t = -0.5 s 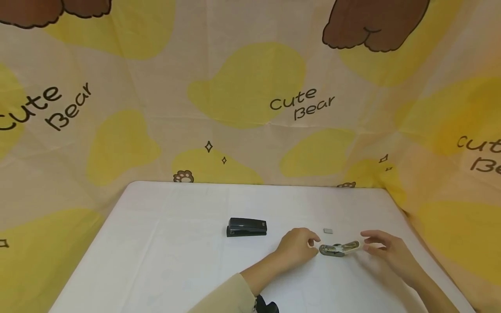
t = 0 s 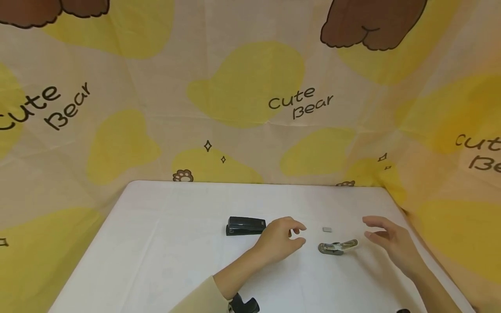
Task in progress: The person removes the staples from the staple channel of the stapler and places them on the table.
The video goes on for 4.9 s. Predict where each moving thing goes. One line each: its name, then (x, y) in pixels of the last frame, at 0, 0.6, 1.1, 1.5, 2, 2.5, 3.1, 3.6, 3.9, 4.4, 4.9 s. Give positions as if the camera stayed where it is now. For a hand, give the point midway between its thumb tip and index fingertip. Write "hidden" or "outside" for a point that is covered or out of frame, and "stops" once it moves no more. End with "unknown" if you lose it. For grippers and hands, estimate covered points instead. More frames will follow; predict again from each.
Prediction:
left hand: (303, 236) (274, 224) (242, 219) (231, 220) (226, 219) (228, 220) (232, 223) (232, 225) (232, 226) (234, 230) (235, 235)
right hand: (361, 227) (347, 218) (323, 213) (302, 212) (284, 212) (270, 219) (261, 224) (258, 228) (258, 229) (260, 233) (262, 237)

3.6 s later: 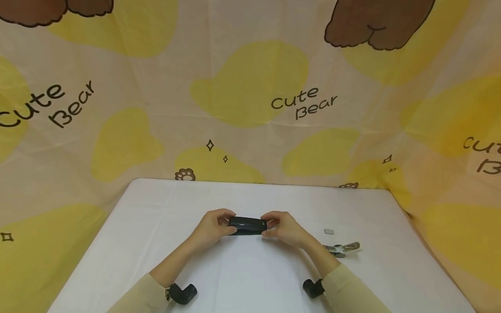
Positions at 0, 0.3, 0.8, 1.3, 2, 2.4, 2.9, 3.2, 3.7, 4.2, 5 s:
black stapler: (247, 226) (248, 227) (249, 230) (250, 236) (251, 241) (252, 246) (254, 251) (255, 253) (254, 253) (252, 254) (249, 251)
left hand: (233, 224) (233, 226) (234, 230) (235, 235) (237, 241) (239, 245) (241, 251) (241, 253) (236, 252) (232, 258) (232, 257)
right hand: (259, 228) (259, 229) (261, 233) (263, 237) (265, 244) (267, 249) (269, 255) (270, 258) (266, 253) (251, 252) (239, 253)

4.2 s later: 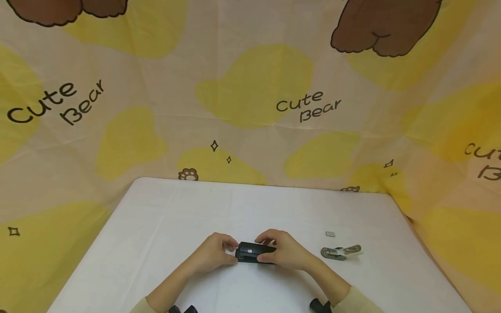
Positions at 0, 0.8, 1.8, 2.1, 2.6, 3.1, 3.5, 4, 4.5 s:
right hand: (253, 251) (242, 252) (244, 250) (245, 250) (246, 249) (249, 248) (252, 247) (257, 246) (263, 245)

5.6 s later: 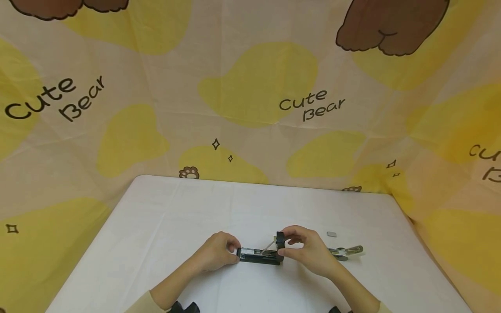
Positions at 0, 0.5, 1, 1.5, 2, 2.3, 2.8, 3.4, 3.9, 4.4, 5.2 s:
black stapler: (265, 253) (266, 253) (268, 253) (272, 254) (276, 255) stops
right hand: (276, 245) (279, 244) (283, 245) (294, 247) (301, 252) (303, 253) (304, 254) (304, 257) (308, 250) (314, 235) (279, 241)

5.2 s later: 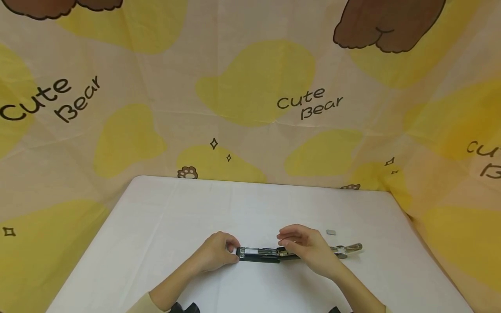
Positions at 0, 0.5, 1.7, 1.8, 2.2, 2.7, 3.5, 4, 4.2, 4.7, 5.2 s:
right hand: (278, 240) (265, 242) (254, 258) (254, 258) (250, 256) (250, 256) (247, 253) (244, 252) (245, 253) (247, 253) (254, 253)

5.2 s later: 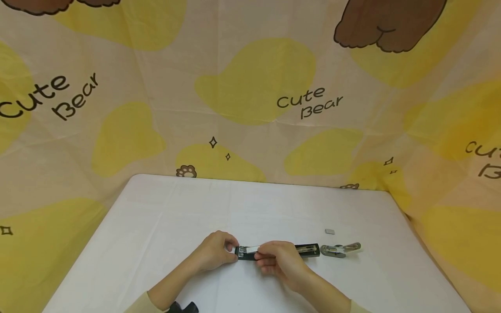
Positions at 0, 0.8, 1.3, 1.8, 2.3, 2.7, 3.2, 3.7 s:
long silver staple strip: (253, 250) (275, 243) (298, 242) (321, 246) (336, 255) (339, 262) (335, 268) (337, 269)
right hand: (254, 252) (278, 247) (301, 246) (324, 251) (339, 258) (341, 266) (338, 272) (339, 274)

